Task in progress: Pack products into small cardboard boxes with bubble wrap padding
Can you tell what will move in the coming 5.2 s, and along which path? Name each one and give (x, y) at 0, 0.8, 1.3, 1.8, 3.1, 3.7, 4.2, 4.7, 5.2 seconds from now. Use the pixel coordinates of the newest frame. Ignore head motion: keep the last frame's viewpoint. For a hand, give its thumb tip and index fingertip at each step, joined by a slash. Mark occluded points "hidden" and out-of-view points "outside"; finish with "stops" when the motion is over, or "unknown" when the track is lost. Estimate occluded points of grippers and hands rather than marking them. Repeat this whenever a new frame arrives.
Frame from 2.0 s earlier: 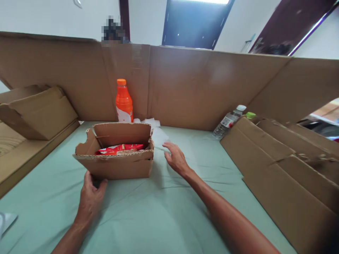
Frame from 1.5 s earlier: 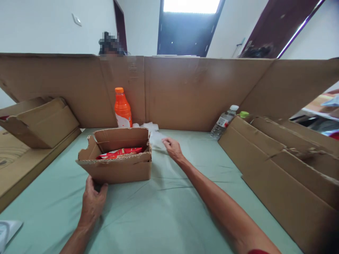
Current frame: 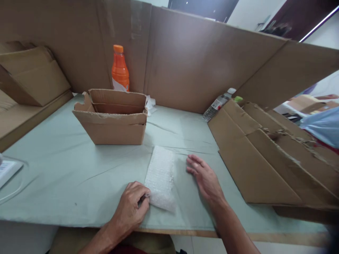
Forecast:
small cardboard box with red snack packs: (114, 119) (114, 119) (114, 119) (114, 119) (124, 128) (128, 168) (122, 162) (120, 162) (190, 149)
bubble wrap sheet: (162, 178) (160, 171) (162, 180) (157, 186) (174, 189) (122, 169) (126, 169) (127, 174) hidden
left hand: (146, 196)/(150, 200) (148, 193)/(156, 178) (148, 184)/(152, 170) (139, 199)/(132, 178) (108, 142)/(115, 144) (75, 202)/(92, 195) (72, 197)/(76, 186) (95, 186)/(90, 173) (166, 147)/(161, 143)
right hand: (191, 162)/(188, 158) (167, 192)/(160, 189) (167, 203)/(163, 193) (166, 197)/(161, 194) (180, 183)/(177, 181) (123, 165)/(123, 169) (132, 165)/(134, 168) (157, 189)/(159, 168) (206, 187)/(208, 173)

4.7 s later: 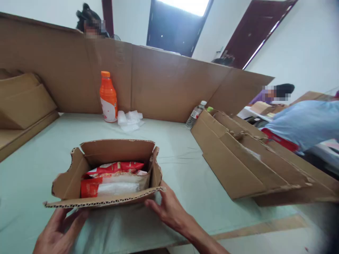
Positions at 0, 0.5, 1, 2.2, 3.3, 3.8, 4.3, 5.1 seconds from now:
small cardboard box with red snack packs: (111, 178) (178, 156) (190, 137) (196, 130) stops
small cardboard box with white and blue snack packs: (22, 100) (22, 100) (22, 100) (22, 100) (14, 97) (73, 144) (96, 167) (109, 144)
left hand: (85, 207)/(79, 194) (154, 156)/(150, 154) (181, 147)/(179, 136) (159, 194)/(164, 182) (18, 83)/(15, 85) (35, 166)/(48, 162) (48, 216)/(26, 196) (92, 168)/(82, 161)
right hand: (149, 199)/(149, 177) (193, 189)/(194, 176) (195, 164)/(198, 155) (187, 159)/(184, 152) (164, 163)/(162, 157) (164, 161)/(162, 157) (145, 178)/(141, 166) (128, 119)/(130, 122)

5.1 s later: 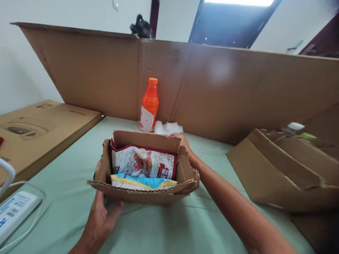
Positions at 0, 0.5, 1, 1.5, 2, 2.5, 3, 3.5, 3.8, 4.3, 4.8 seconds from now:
small cardboard box with white and blue snack packs: (144, 171) (142, 172) (144, 188) stops
bubble wrap sheet: (167, 129) (190, 139) (200, 203) (199, 202) (199, 228) (197, 250) (192, 251) (187, 248) outside outside outside
left hand: (120, 197)/(111, 180) (120, 196)/(112, 177) (111, 207)/(101, 180) (118, 213)/(105, 187) outside outside/(178, 235) outside outside outside outside outside
right hand: (166, 135)/(167, 138) (196, 148)/(195, 146) (236, 230)/(227, 220) (201, 245)/(198, 227) outside outside outside outside outside outside outside

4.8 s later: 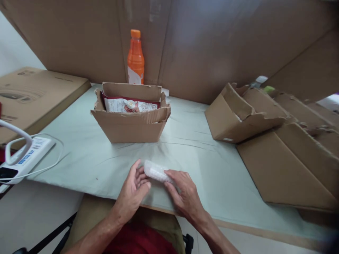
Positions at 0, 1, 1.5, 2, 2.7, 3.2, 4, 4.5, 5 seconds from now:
small cardboard box with white and blue snack packs: (132, 114) (135, 113) (127, 138) (118, 130) (202, 166) (212, 162) (287, 171) stops
bubble wrap sheet: (157, 172) (201, 159) (134, 143) (189, 159) (189, 159) (189, 159) hidden hidden hidden
left hand: (146, 178)/(141, 158) (116, 124)/(125, 125) (102, 166)/(115, 160) (71, 150)/(26, 119) (152, 162)/(154, 145) (169, 162)/(162, 147) (235, 186)/(229, 155) (219, 193)/(233, 183) (203, 237)/(219, 226)
right hand: (167, 180)/(162, 173) (195, 159)/(196, 152) (129, 135)/(129, 137) (190, 122)/(189, 119) (212, 198)/(217, 185) unknown

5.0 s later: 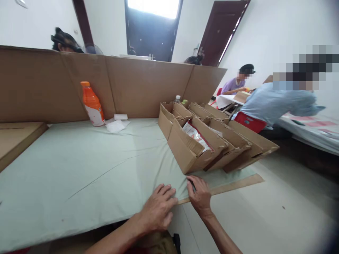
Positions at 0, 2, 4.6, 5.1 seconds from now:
bubble wrap sheet: hidden (188, 130) (132, 171) (133, 168)
folded bubble wrap piece: (216, 132) (216, 132) (141, 162) (142, 162)
right hand: (189, 181)/(185, 177) (189, 138)/(187, 135) unknown

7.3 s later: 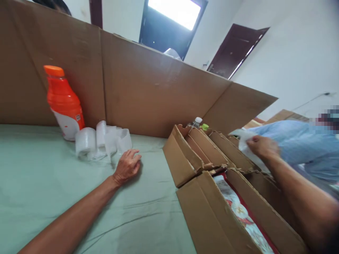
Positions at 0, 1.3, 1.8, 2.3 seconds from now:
bubble wrap strip: (249, 147) (163, 179) stops
left hand: (136, 161)/(140, 158) (138, 165)/(139, 167) stops
right hand: (244, 128)/(242, 131) (205, 146)/(200, 144) unknown

